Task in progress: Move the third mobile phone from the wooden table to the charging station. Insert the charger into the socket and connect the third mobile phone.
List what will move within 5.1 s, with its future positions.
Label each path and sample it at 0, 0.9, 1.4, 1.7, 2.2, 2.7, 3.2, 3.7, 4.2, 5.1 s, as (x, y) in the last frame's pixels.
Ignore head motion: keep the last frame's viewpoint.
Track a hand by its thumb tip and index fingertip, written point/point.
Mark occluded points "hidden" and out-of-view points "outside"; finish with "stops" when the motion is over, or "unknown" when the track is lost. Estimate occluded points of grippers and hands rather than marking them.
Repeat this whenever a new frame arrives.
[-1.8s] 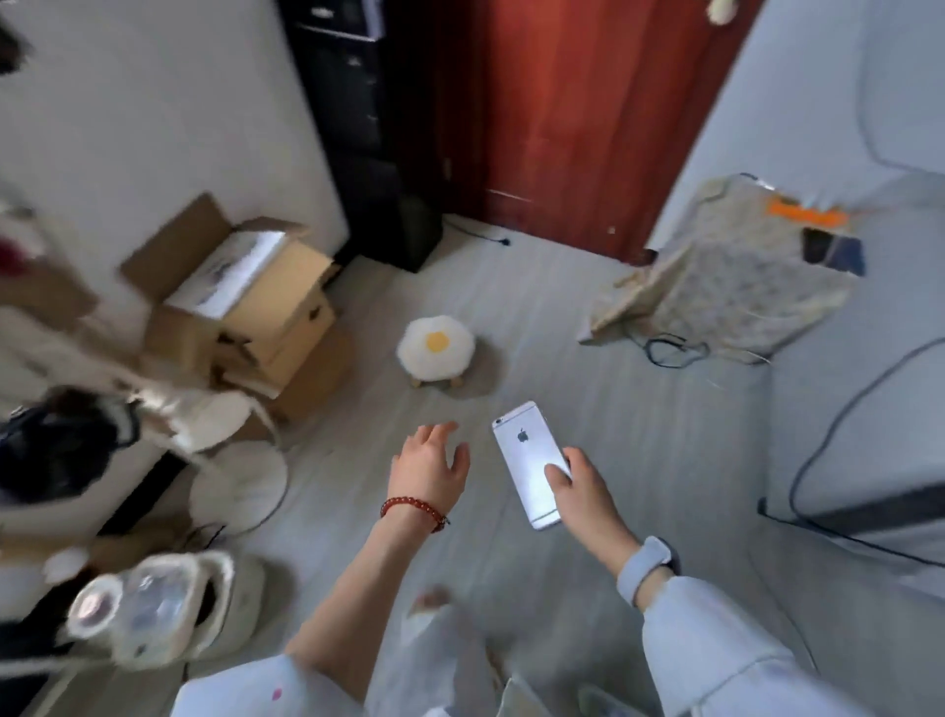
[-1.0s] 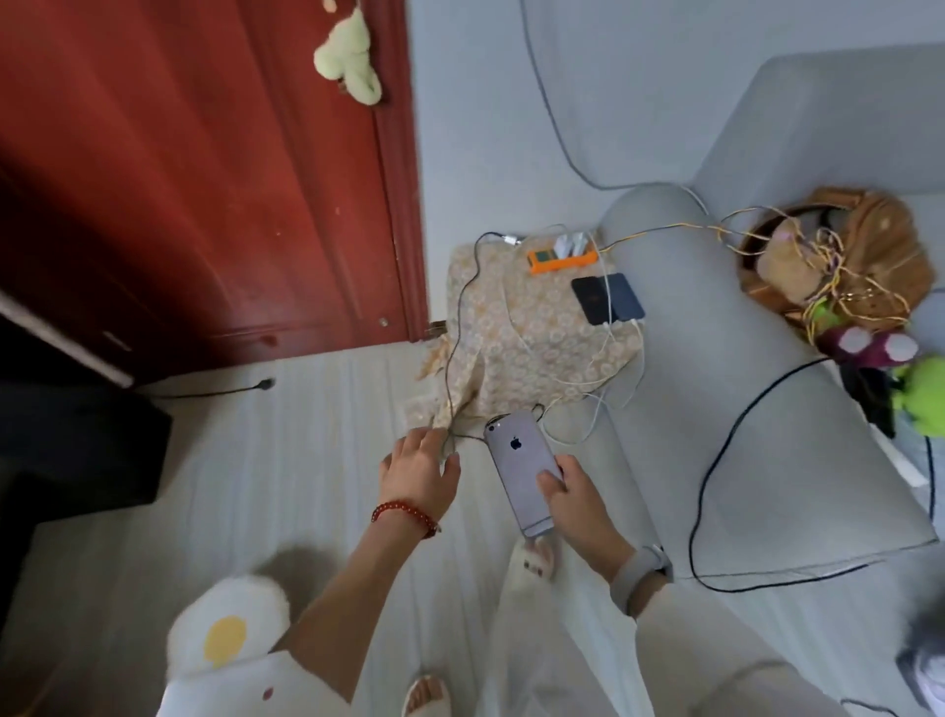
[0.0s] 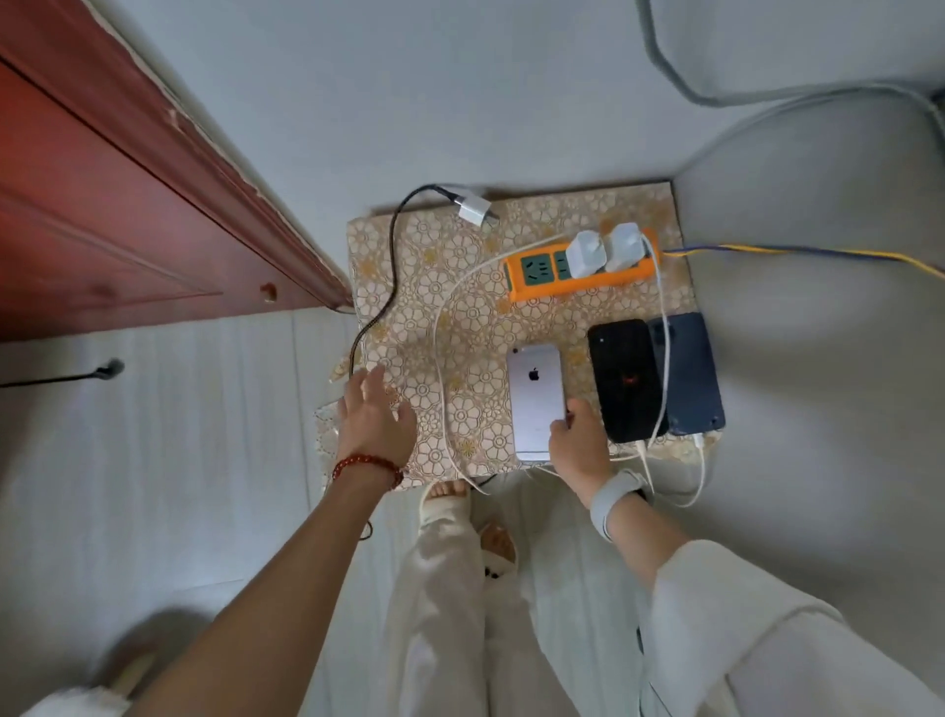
white charger plug: (472, 208) (472, 208) (472, 208) (503, 188) (527, 222) (549, 252) (546, 245) (558, 259) (555, 257) (545, 262)
black multi-head charging cable: (369, 322) (369, 322) (384, 328) (433, 359) (422, 368) (451, 312) (461, 295) (468, 285) (467, 283) (446, 309)
left hand: (403, 401)/(380, 365) (553, 401)/(564, 387) (410, 319)/(388, 303) (452, 328)/(458, 317) (397, 359)/(415, 338) (431, 300)/(436, 291) (438, 283)/(445, 275) (447, 270)/(452, 260) (446, 266)/(452, 256) (419, 283)/(424, 274)
right hand: (562, 420)/(555, 411) (706, 327)/(681, 295) (611, 314)/(582, 259) (573, 296)/(528, 234) (495, 282)/(494, 286) (558, 227)/(548, 224) (562, 222)/(575, 231) (568, 238)/(586, 243) (567, 240)/(584, 243) (553, 257)/(560, 251)

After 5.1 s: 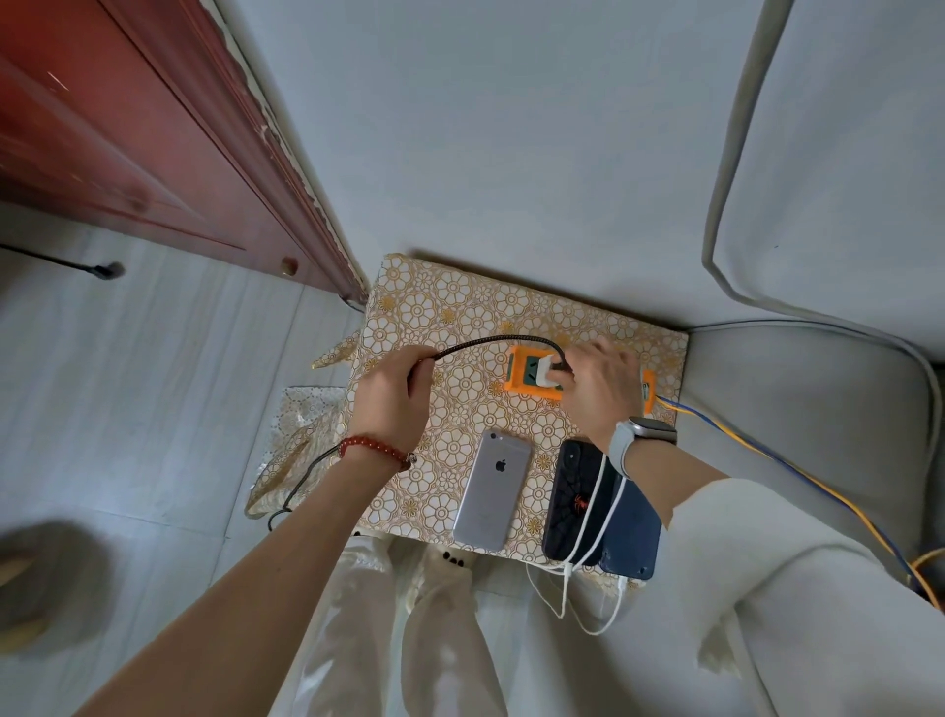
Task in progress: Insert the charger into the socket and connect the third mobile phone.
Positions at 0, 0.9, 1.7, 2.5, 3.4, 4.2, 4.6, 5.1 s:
black multi-head charging cable: (446, 352) (323, 476) (288, 652) (290, 617) (236, 660) outside outside (309, 711)
left hand: (424, 357)/(433, 348) (325, 487)/(338, 499) (321, 709)/outside (288, 716)/outside (240, 646)/(234, 618) outside (272, 715)/outside (287, 661)/(305, 646)
right hand: (557, 370)/(565, 366) (402, 623)/(374, 544) (358, 659)/(349, 623) (413, 616)/(396, 625) outside (405, 616)/(397, 641) (505, 585)/(484, 581) (490, 612)/(480, 606)

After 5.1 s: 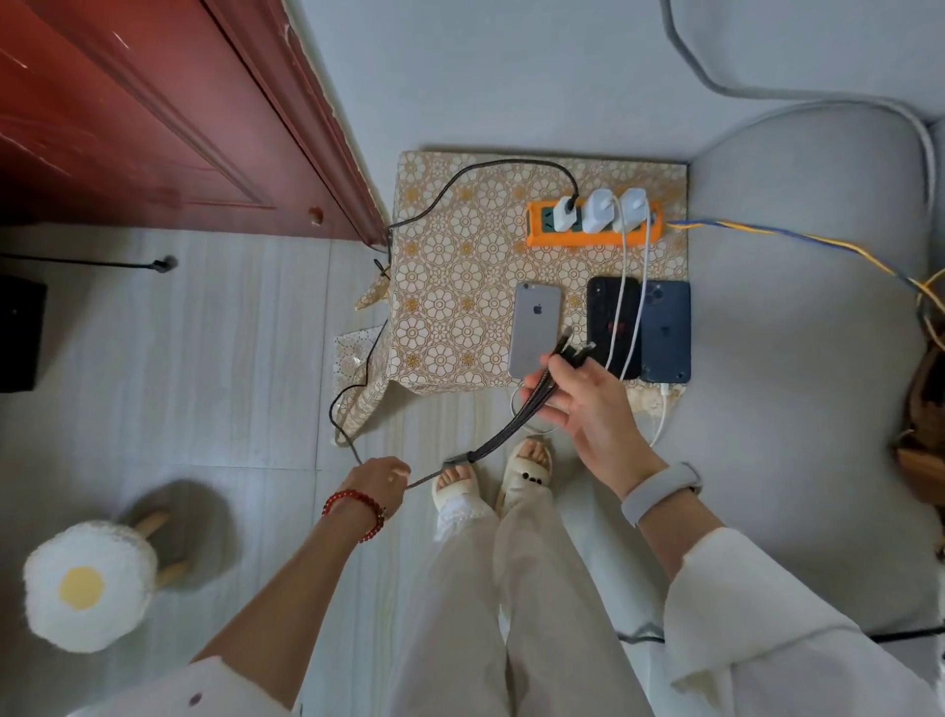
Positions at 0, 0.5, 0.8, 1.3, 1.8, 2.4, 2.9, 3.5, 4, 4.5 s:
silver iPhone: (534, 328) (534, 328) (534, 328) (534, 328) (540, 318) (541, 321) (548, 328) (538, 330) (538, 329) (556, 328)
black multi-head charging cable: (425, 479) (479, 436) (479, 419) (446, 420) (474, 403) (462, 408) (520, 417) (516, 419) (519, 418) (460, 405)
left hand: (398, 471)/(409, 468) (507, 374)/(515, 363) (454, 388)/(446, 391) (531, 352)/(500, 341) (563, 348)/(508, 325) (562, 344)/(504, 326) (542, 332)/(544, 336) (537, 331)/(531, 339) (536, 332)/(528, 337) (545, 351)/(532, 318)
right hand: (547, 360)/(538, 360) (507, 403)/(501, 404) (538, 407)/(534, 427) (551, 405)/(548, 427) (562, 398)/(558, 420) (568, 401)/(556, 411) (572, 385)/(563, 386) (570, 384)/(567, 411) (561, 385)/(569, 413) (563, 398)/(549, 396)

